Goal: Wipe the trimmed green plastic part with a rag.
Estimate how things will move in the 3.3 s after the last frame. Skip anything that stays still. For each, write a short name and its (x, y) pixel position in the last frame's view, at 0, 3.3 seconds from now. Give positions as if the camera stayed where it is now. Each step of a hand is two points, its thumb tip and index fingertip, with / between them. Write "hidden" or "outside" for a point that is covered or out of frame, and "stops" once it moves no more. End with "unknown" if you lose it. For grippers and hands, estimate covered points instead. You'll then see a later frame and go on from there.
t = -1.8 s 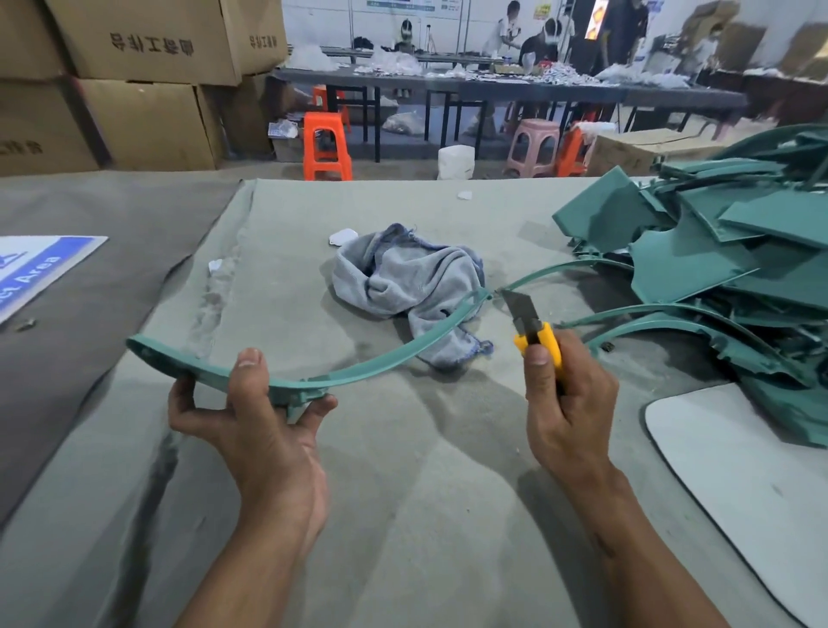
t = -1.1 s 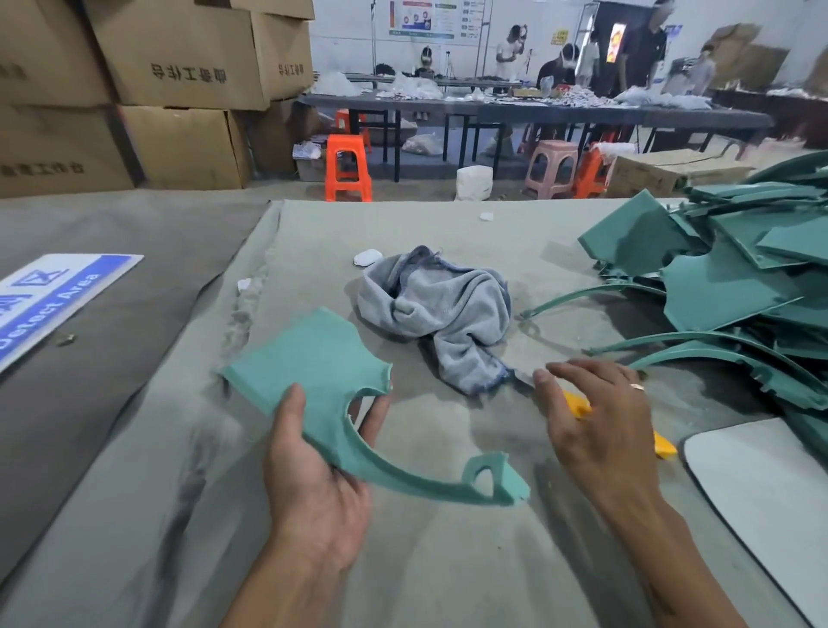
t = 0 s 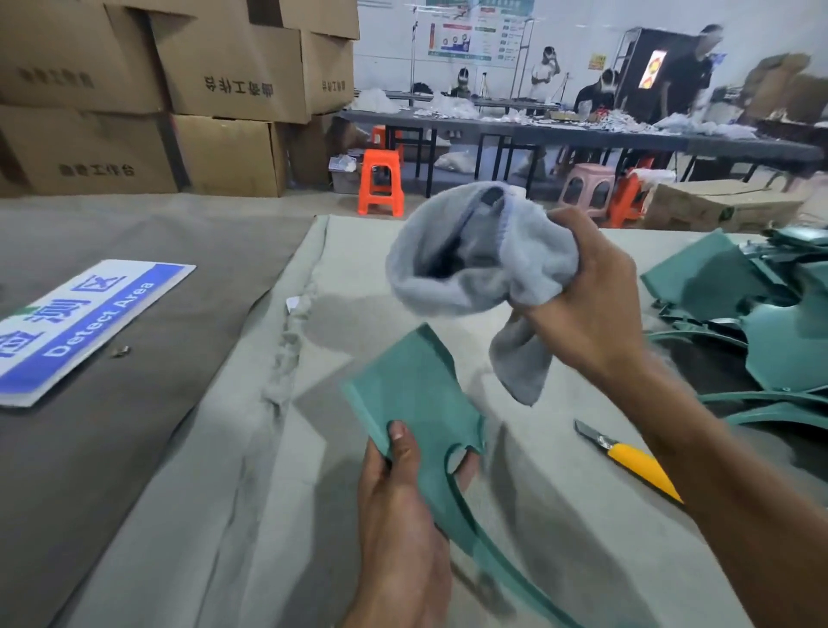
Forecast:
gray-blue rag: (485, 265) (689, 420)
right hand: (510, 278)/(531, 238) (664, 346)/(664, 320)

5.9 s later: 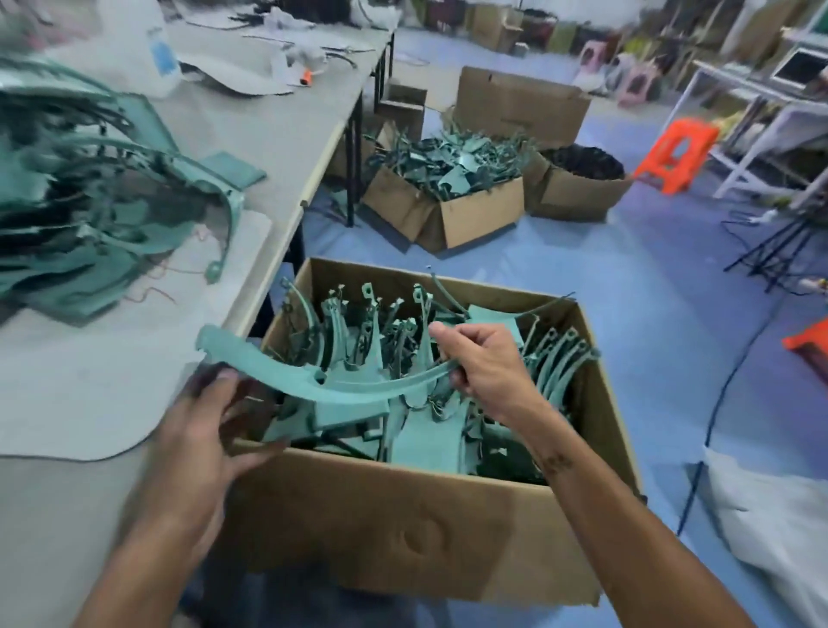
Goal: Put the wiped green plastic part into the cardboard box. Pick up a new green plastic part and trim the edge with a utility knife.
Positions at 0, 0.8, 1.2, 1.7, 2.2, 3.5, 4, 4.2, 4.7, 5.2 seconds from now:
green curved plastic part: hidden (423, 267) (358, 248) (356, 287) hidden hidden hidden hidden hidden hidden
green curved plastic part: (213, 188) (213, 188) (213, 188) (213, 188) (191, 175) outside outside outside outside hidden

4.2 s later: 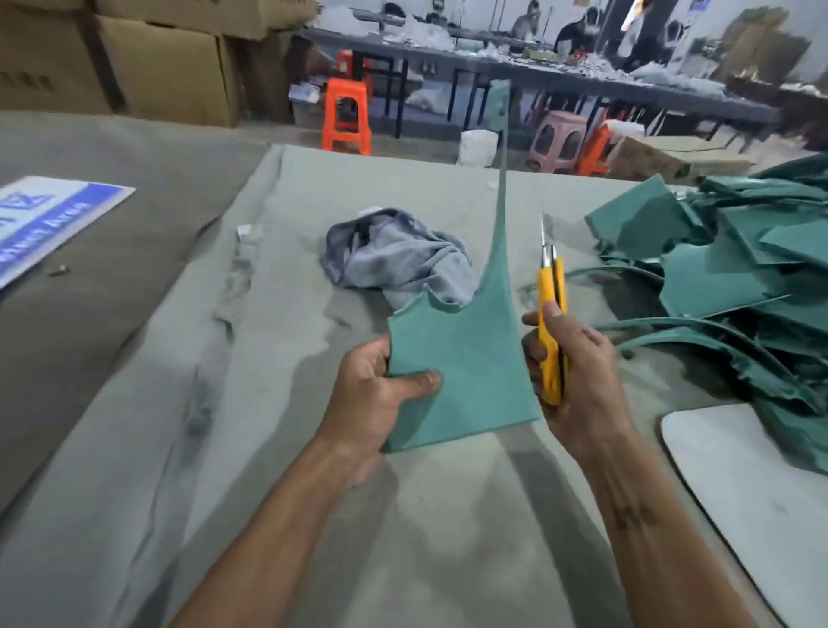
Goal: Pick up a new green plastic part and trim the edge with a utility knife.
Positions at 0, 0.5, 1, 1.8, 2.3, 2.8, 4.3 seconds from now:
yellow utility knife: (552, 321) (568, 314) (461, 387) (455, 385) (497, 352) (558, 319) (459, 369)
green curved plastic part: (463, 350) (493, 328) (398, 328) (411, 329) (429, 330) (435, 337) (314, 336)
left hand: (444, 383)/(447, 349) (471, 432)/(480, 331) (391, 332)/(387, 347) (399, 350)/(394, 380) (404, 345)/(402, 346) (402, 348)/(402, 363) (348, 323)/(400, 305)
right hand: (534, 305)/(521, 325) (517, 341)/(523, 362) (467, 386)/(467, 416) (455, 386)/(457, 397) (495, 351)/(500, 375) (553, 327)/(548, 365) (445, 386)/(472, 392)

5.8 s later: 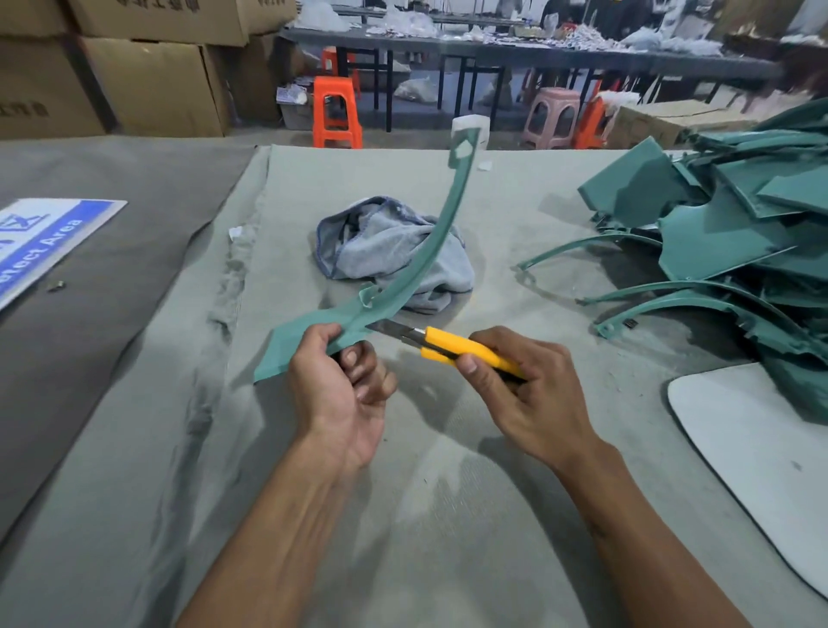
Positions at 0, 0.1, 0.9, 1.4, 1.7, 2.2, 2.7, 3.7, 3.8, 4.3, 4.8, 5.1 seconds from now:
yellow utility knife: (459, 350) (466, 342) (572, 307) (607, 303) (654, 281) (593, 294) (648, 297) (507, 310) (521, 304) (495, 320) (534, 311) (548, 299)
green curved plastic part: (347, 321) (354, 320) (374, 321) (383, 325) (376, 314) (382, 303) (451, 319) (382, 304) (385, 305) (379, 305) (385, 306) (408, 314)
left hand: (348, 326)/(345, 359) (357, 325)/(351, 362) (362, 326)/(339, 362) (374, 331)/(349, 366) (374, 324)/(368, 357) (437, 317)/(448, 345) (459, 357)/(451, 308) (379, 322)/(363, 302) (380, 321)/(360, 301) (375, 314)/(350, 290) (379, 316)/(363, 294) (411, 334)/(424, 339)
right hand: (467, 345)/(467, 353) (477, 338)/(479, 346) (586, 306)/(571, 307) (626, 306)/(595, 313) (660, 288)/(619, 315) (524, 295)/(522, 315) (572, 296)/(599, 307) (509, 318)/(498, 302) (519, 314)/(515, 290) (496, 328)/(496, 285) (537, 313)/(541, 279) (545, 312)/(557, 275)

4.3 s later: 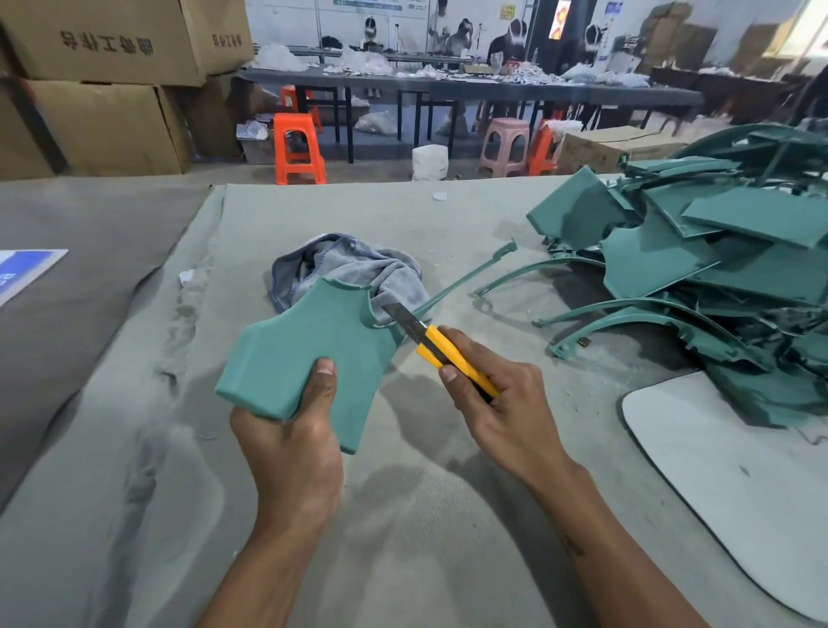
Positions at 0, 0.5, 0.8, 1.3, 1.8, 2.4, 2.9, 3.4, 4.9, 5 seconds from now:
yellow utility knife: (446, 354) (485, 340) (499, 327) (538, 314) (602, 338) (469, 340) (466, 341) (462, 345) (505, 332) (503, 334)
green curved plastic part: (326, 350) (330, 351) (353, 358) (400, 373) (593, 436) (420, 481) (394, 463) (396, 465) (375, 453) (375, 453)
left hand: (322, 358)/(295, 336) (325, 361)/(305, 341) (359, 377)/(369, 382) (402, 398)/(394, 353) (564, 509)/(596, 461) (428, 393)/(435, 433) (389, 377)/(403, 412) (378, 376)/(395, 413) (392, 378)/(397, 410) (393, 379)/(393, 414)
right hand: (448, 361)/(445, 318) (487, 343)/(489, 309) (496, 340)/(505, 303) (511, 312)/(519, 356) (544, 327)/(558, 356) (452, 333)/(445, 368) (461, 353)/(463, 355) (460, 355)/(467, 351) (512, 332)/(496, 333) (513, 334)/(497, 331)

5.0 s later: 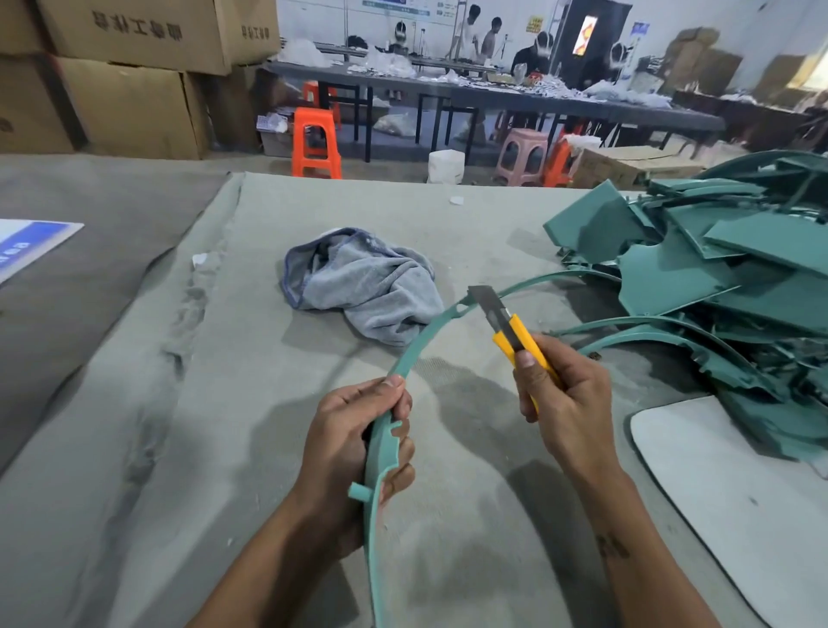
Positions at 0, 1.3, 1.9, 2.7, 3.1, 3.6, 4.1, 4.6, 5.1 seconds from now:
yellow utility knife: (517, 343) (439, 430) (482, 373) (501, 362) (478, 344) (478, 356) (481, 344) (394, 377) (408, 352)
green curved plastic part: (382, 453) (408, 501) (420, 476) (433, 362) (400, 353) (406, 366) (404, 363) (357, 342) (363, 343)
left hand: (405, 379)/(402, 414) (344, 370)/(357, 406) (328, 347)/(340, 390) (423, 403)/(453, 391) (383, 372)/(399, 382) (380, 375)/(390, 390) (382, 375)/(388, 377) (358, 367)/(359, 381) (358, 364)/(360, 373)
right hand: (528, 344)/(511, 339) (449, 433)/(409, 455) (430, 454)/(445, 435) (465, 352)/(447, 382) (478, 354)/(471, 359) (478, 361)/(476, 351) (476, 355)/(469, 344) (395, 370)/(377, 390) (404, 371)/(391, 356)

